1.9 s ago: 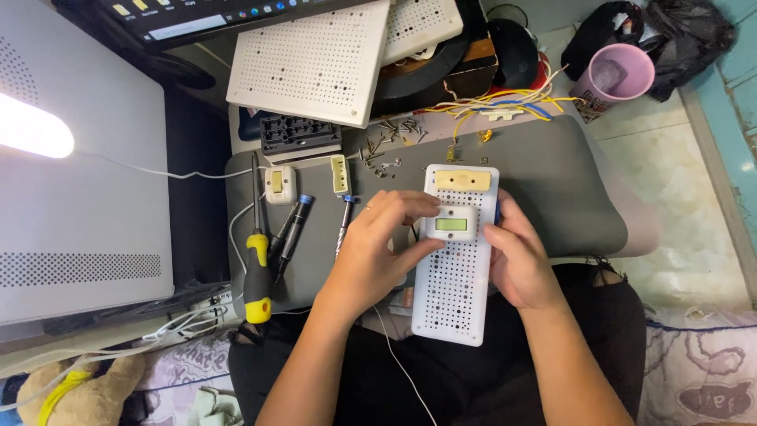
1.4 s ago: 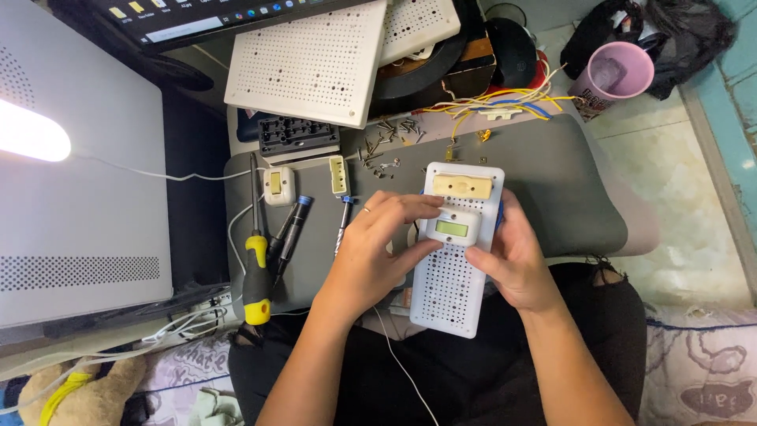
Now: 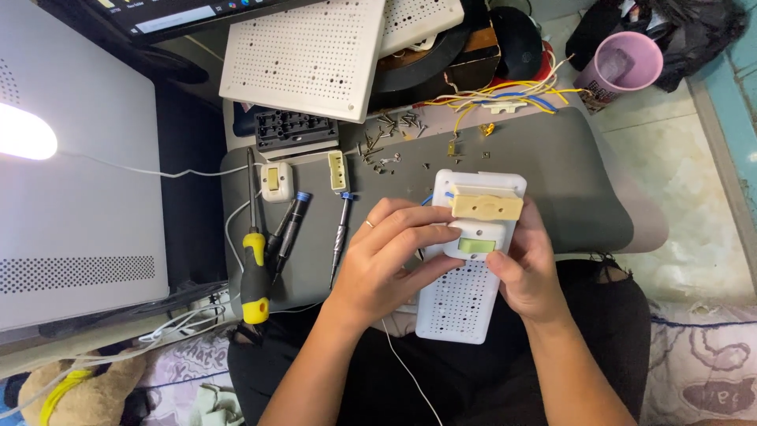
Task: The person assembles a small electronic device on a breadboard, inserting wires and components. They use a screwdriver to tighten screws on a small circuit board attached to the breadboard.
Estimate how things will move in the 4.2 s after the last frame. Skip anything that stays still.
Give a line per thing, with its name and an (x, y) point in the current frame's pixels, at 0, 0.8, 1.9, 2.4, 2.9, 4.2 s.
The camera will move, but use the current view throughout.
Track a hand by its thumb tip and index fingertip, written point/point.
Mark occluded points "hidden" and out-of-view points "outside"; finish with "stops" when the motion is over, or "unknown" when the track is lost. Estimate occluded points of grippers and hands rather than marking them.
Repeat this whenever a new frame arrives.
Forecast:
white perforated board with beige socket: (467, 260) (467, 261) (468, 262) (468, 260) (469, 259) (502, 245)
white switch with green rocker: (475, 243) (477, 243) (476, 242) (477, 243) (478, 243) (501, 211)
left hand: (459, 250)/(457, 234) (460, 249)/(457, 233) (460, 246)/(457, 231) (462, 247)/(457, 234) (462, 249)/(454, 235) (356, 165)/(358, 156)
right hand: (486, 254)/(495, 185) (487, 255)/(492, 188) (484, 244)/(493, 184) (482, 248)/(492, 187) (486, 244)/(493, 190) (510, 212)/(508, 174)

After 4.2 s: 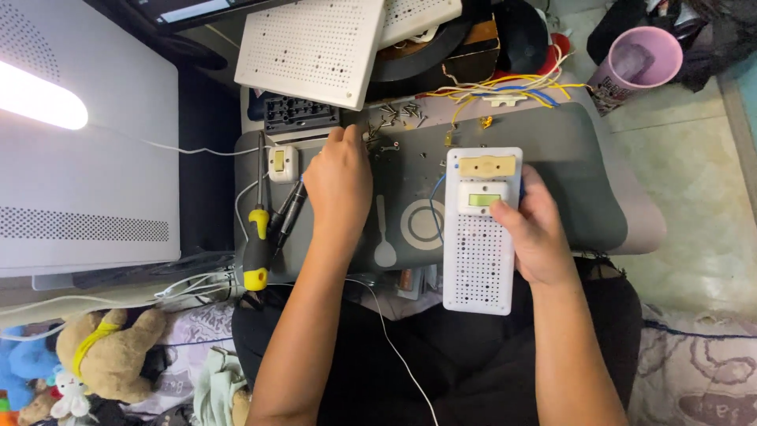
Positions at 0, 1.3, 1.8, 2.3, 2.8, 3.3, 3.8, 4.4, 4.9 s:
white perforated board with beige socket: (481, 231) (473, 239) (469, 233) (444, 241) (444, 242) (445, 241) (448, 241) (464, 237) (434, 255)
white switch with green rocker: (483, 199) (473, 201) (471, 205) (448, 224) (458, 226) (453, 223) (454, 224) (466, 204) (431, 221)
silver precision screwdriver with blue cap: (329, 217) (329, 217) (329, 217) (329, 217) (329, 217) (329, 217) (329, 217) (340, 189) (353, 198)
small metal screw: hidden hidden (413, 195) (419, 213) (435, 213) (429, 210) (433, 210) hidden hidden
left hand: (354, 150)/(357, 142) (359, 159)/(364, 145) (399, 201)/(411, 195) (413, 211)/(413, 207) (427, 217)/(427, 217) (415, 210)/(415, 215) (425, 210)/(415, 213) (345, 204)/(333, 213) (368, 203)/(312, 158)
right hand: (488, 199)/(493, 164) (479, 205)/(484, 170) (476, 212)/(497, 172) (449, 231)/(468, 184) (448, 233)/(470, 183) (449, 231)/(471, 183) (446, 232)/(472, 189) (470, 211)/(489, 176) (433, 229)/(441, 191)

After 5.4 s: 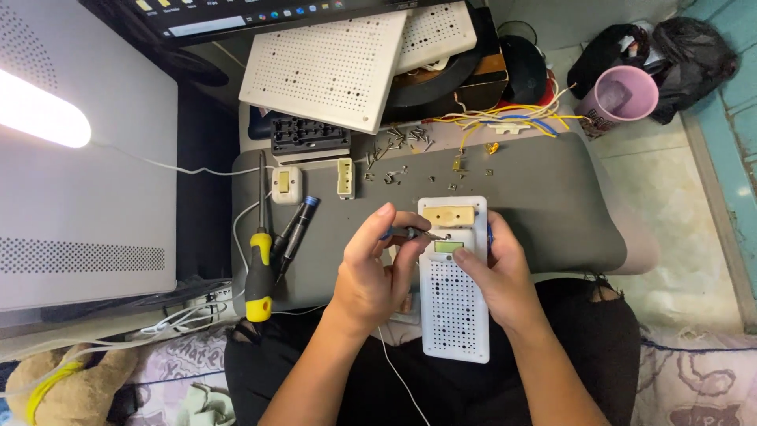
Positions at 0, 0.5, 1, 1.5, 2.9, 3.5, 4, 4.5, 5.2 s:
white perforated board with beige socket: (454, 278) (453, 279) (455, 280) (453, 283) (457, 294) (458, 289) (461, 289) (460, 290) (505, 273)
white switch with green rocker: (448, 246) (447, 247) (445, 256) (444, 260) (464, 250) (463, 252) (459, 256) (462, 255) (498, 251)
silver precision screwdriver with blue cap: (412, 233) (410, 233) (392, 234) (386, 234) hidden hidden (428, 258) (430, 266) (438, 264)
left hand: (418, 235)/(387, 200) (417, 234)/(382, 201) (416, 229)/(350, 199) (409, 230)/(340, 202) (445, 282)/(454, 287) (441, 262)/(454, 267) (438, 261)/(442, 264) (438, 268)/(451, 274) (448, 278)/(415, 274)
right hand: (451, 252)/(460, 213) (450, 255)/(460, 214) (448, 265)/(464, 221) (449, 272)/(464, 227) (459, 260)/(461, 222) (454, 262)/(467, 216) (461, 262)/(471, 217) (461, 262)/(471, 216) (498, 263)/(545, 221)

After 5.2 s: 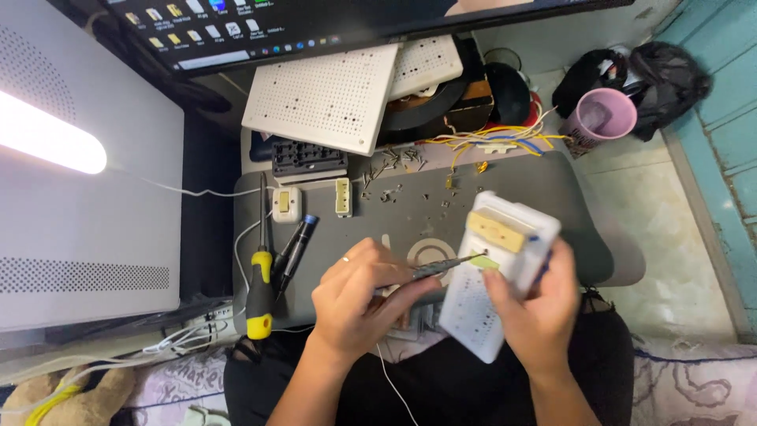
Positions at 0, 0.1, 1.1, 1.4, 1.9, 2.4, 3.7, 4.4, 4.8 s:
white perforated board with beige socket: (494, 282) (509, 277) (534, 253) (530, 252) (528, 251) (501, 256) (479, 262) stops
white switch with green rocker: (487, 260) (496, 260) (509, 266) (506, 264) (507, 267) (490, 274) (470, 282) stops
silver precision screwdriver with blue cap: (428, 270) (436, 269) (430, 272) (438, 270) (441, 272) (420, 291) (415, 297) stops
left hand: (438, 284)/(408, 281) (435, 281)/(413, 279) (445, 278)/(445, 268) (447, 271)/(446, 286) (442, 273)/(459, 271) (432, 296)/(445, 277) (414, 301)/(436, 307) (411, 302)/(428, 302) (409, 295)/(427, 305)
right hand: (488, 272)/(530, 232) (496, 273)/(547, 236) (501, 271)/(568, 250) (498, 267)/(551, 248) (502, 266)/(551, 248) (484, 279)/(516, 244) (468, 289)/(487, 254) stops

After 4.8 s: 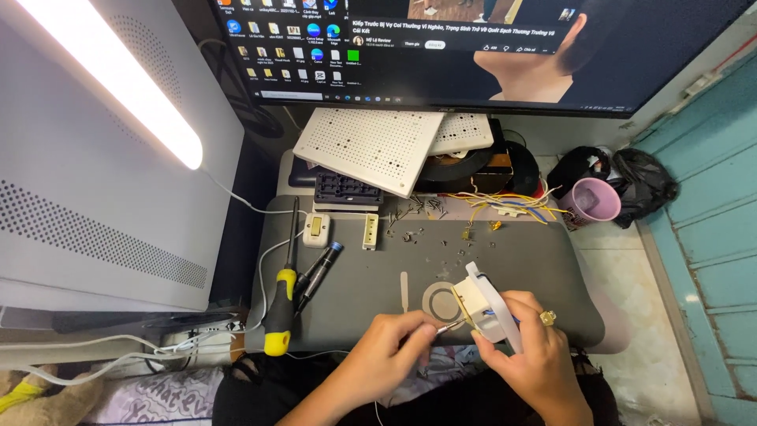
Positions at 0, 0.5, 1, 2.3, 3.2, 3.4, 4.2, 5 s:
white perforated board with beige socket: (494, 310) (492, 309) (491, 311) (489, 310) (486, 309) (489, 308) (489, 308) (502, 346)
white switch with green rocker: (484, 327) (482, 327) (480, 327) (480, 328) (477, 325) (481, 323) (479, 325) (504, 331)
silver precision screwdriver with blue cap: (435, 331) (423, 336) (434, 331) (423, 337) (436, 325) (441, 323) (443, 324) (454, 317)
left hand: (434, 327)/(447, 340) (440, 341)/(439, 334) (435, 330)/(446, 341) (440, 340)/(438, 334) (433, 326)/(444, 331) (436, 332)/(440, 319) (437, 334)/(442, 324) (485, 342)/(482, 304)
right hand: (480, 332)/(502, 299) (477, 331)/(498, 300) (475, 332)/(498, 300) (475, 333)/(496, 300) (471, 330)/(494, 299) (472, 330)/(498, 298) (472, 331)/(497, 297) (528, 325)/(510, 282)

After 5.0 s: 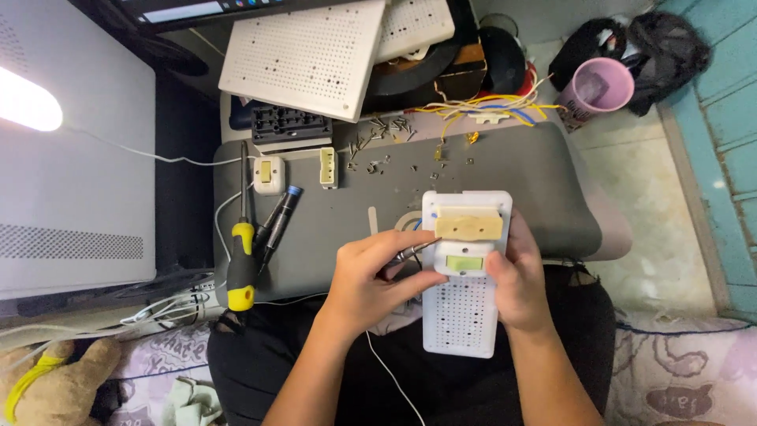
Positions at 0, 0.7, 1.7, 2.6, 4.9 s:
white perforated board with beige socket: (464, 276) (447, 283) (444, 285) (438, 279) (486, 243)
white switch with green rocker: (464, 260) (452, 266) (451, 265) (446, 264) (511, 209)
silver precision screwdriver with blue cap: (406, 253) (392, 259) (390, 259) (389, 260) hidden
left hand: (443, 274)/(434, 235) (437, 279)/(422, 235) (436, 281)/(419, 236) (430, 280)/(415, 236) (280, 383)/(347, 418)
right hand: (487, 252)/(475, 203) (476, 254)/(462, 210) (477, 249)/(460, 200) (470, 251)/(454, 201) (528, 215)/(519, 185)

